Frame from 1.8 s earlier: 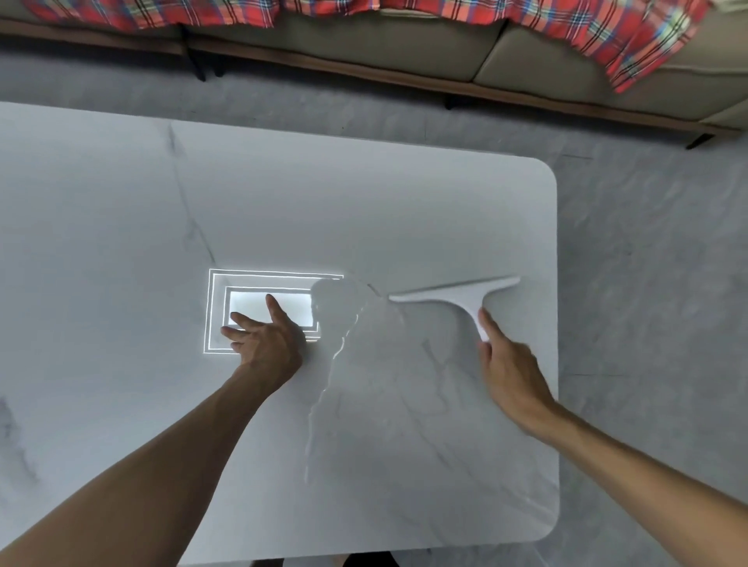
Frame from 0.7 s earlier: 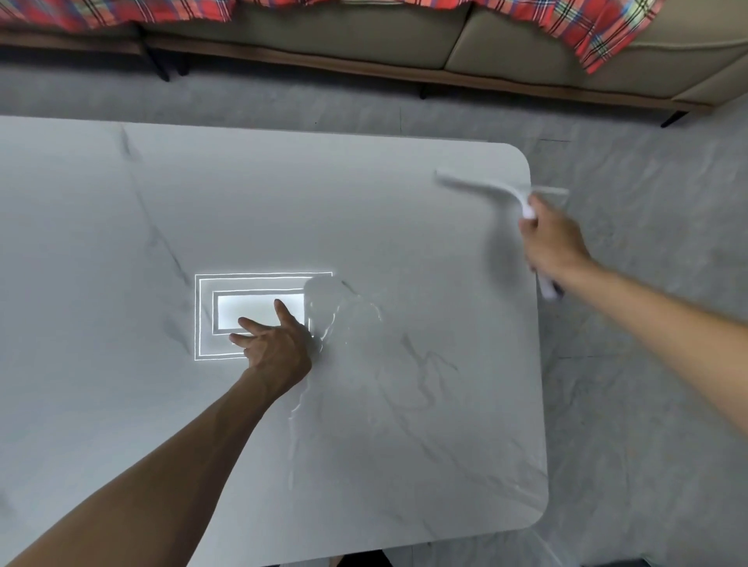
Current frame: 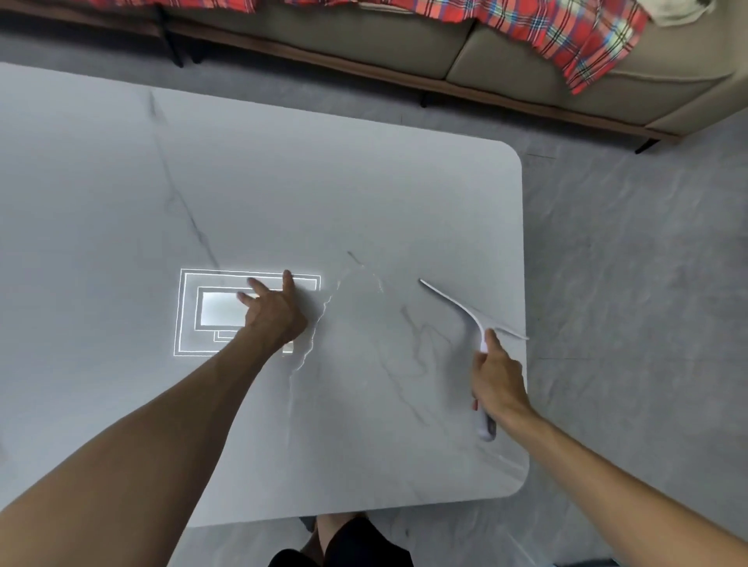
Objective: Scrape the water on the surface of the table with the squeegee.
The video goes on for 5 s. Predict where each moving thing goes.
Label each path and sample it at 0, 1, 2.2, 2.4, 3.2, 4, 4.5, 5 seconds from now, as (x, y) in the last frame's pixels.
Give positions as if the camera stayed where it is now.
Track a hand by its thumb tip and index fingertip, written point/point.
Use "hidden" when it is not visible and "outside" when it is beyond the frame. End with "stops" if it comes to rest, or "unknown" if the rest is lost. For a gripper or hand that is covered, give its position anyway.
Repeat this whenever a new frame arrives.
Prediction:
white squeegee with gray handle: (483, 327) (273, 528) (341, 422) (413, 403) (421, 466) (279, 492) (433, 328) (420, 147)
left hand: (287, 308)/(278, 274) (215, 544)/(211, 502) (215, 503)/(204, 467) (237, 486)/(232, 459) (267, 512)/(258, 477) (205, 514)/(186, 483) (316, 377)/(295, 358) (332, 362)/(303, 328)
right hand: (489, 356)/(479, 337) (305, 518)/(281, 502) (368, 418)/(356, 407) (444, 403)/(431, 390) (450, 461)/(434, 444) (300, 478)/(293, 467) (464, 327)/(450, 316) (431, 155)/(416, 154)

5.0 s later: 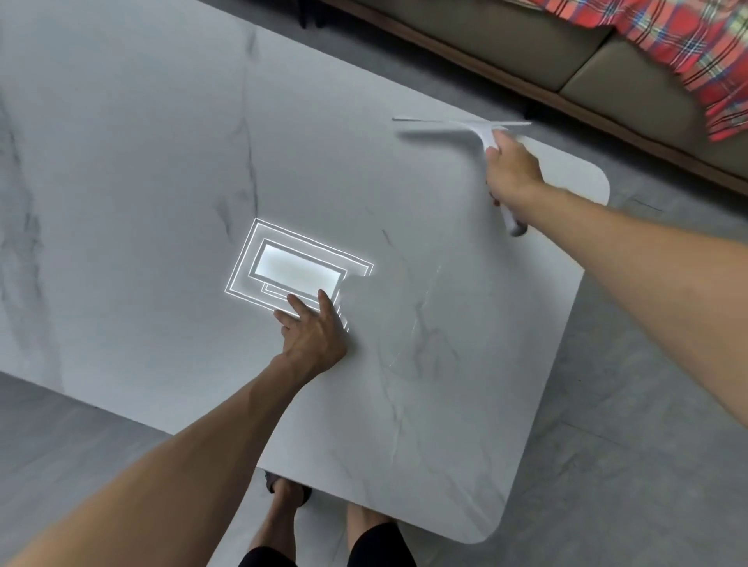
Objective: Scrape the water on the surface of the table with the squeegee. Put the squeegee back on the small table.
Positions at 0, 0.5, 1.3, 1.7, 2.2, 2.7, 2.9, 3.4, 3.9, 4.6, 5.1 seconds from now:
white squeegee with gray handle: (487, 137) (503, 303) (540, 334) (511, 267) (429, 412) (302, 494) (266, 463) (439, 484) (418, 531) (491, 507) outside
left hand: (328, 330)/(314, 288) (339, 336)/(334, 295) (371, 349)/(358, 309) (322, 380)/(331, 345) (289, 499)/(294, 459) (246, 509)/(235, 469) (244, 505)/(242, 475) (330, 514)/(330, 474) (339, 529)/(334, 485) (338, 535)/(334, 493) outside
right hand: (496, 147)/(483, 145) (525, 343)/(517, 309) (536, 363)/(528, 349) (509, 280)/(501, 282) (456, 446)/(444, 408) (320, 515)/(301, 485) (290, 482)/(277, 457) (468, 505)/(449, 472) (449, 540)/(425, 510) (529, 530)/(507, 491) outside

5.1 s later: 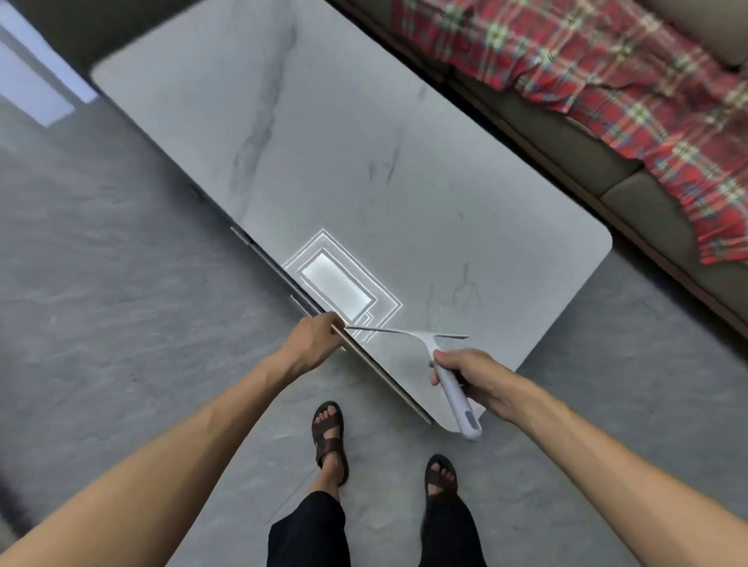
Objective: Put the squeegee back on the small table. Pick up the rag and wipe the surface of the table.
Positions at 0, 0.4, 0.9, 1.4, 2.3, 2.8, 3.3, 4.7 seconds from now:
white squeegee with gray handle: (431, 346) (414, 379) outside outside outside outside outside outside
left hand: (335, 337)/(341, 329) (354, 453)/(344, 442) outside outside outside outside outside outside
right hand: (434, 353)/(429, 368) (404, 410)/(413, 423) outside outside outside outside outside outside

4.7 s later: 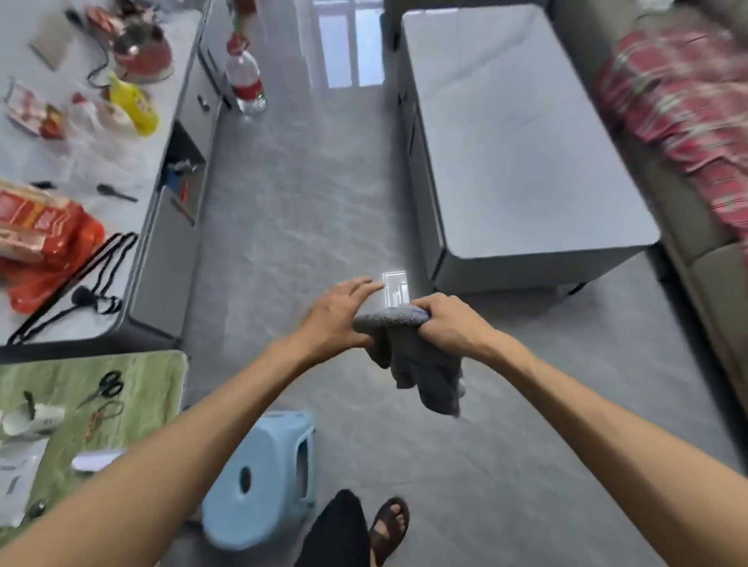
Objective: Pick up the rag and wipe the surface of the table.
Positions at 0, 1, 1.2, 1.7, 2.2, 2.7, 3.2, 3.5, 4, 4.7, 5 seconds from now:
frayed gray rag: (418, 348) (556, 242) (617, 227) (592, 230) (545, 219) (477, 224) (477, 227) (466, 243) (515, 241) (548, 252) (471, 269)
left hand: (370, 342)/(377, 297) (554, 165)/(559, 163) (547, 177)/(552, 178) (478, 201)/(472, 195) (455, 202)/(439, 199) (440, 206)/(428, 208) (431, 212)/(425, 217) (444, 209)/(432, 214) (486, 220)/(471, 210) (469, 210)/(464, 205) (454, 213)/(448, 207)
right hand: (429, 328)/(402, 325) (604, 191)/(610, 197) (644, 176)/(642, 186) (584, 197)/(585, 195) (529, 189)/(524, 191) (471, 209)/(464, 212) (449, 202)/(465, 193) (453, 231)/(451, 218) (513, 232)/(504, 219) (522, 215)/(535, 214) (459, 248)/(460, 235)

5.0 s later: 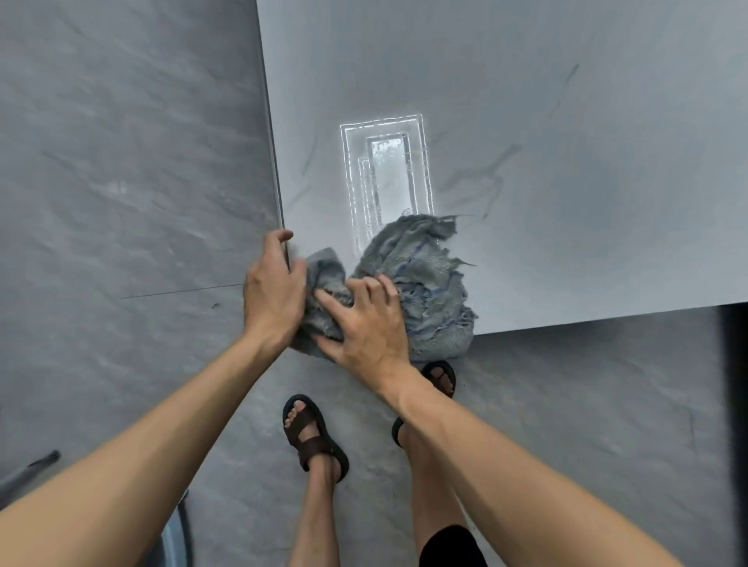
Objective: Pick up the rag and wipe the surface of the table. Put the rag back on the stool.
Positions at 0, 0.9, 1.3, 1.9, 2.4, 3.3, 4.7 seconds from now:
frayed gray rag: (392, 292) (644, 201) (407, 181) (514, 145) (361, 254) (433, 272) outside
left hand: (295, 255)/(288, 229) (386, 254)/(380, 232) (334, 244)/(325, 222) (300, 247)/(276, 216) (286, 266)/(273, 239) (312, 373)/(304, 352) outside
right hand: (318, 332)/(326, 291) (596, 164)/(632, 172) (376, 234)/(350, 190) (492, 143)/(524, 109) (335, 316)/(320, 270) (364, 306)/(401, 263) outside

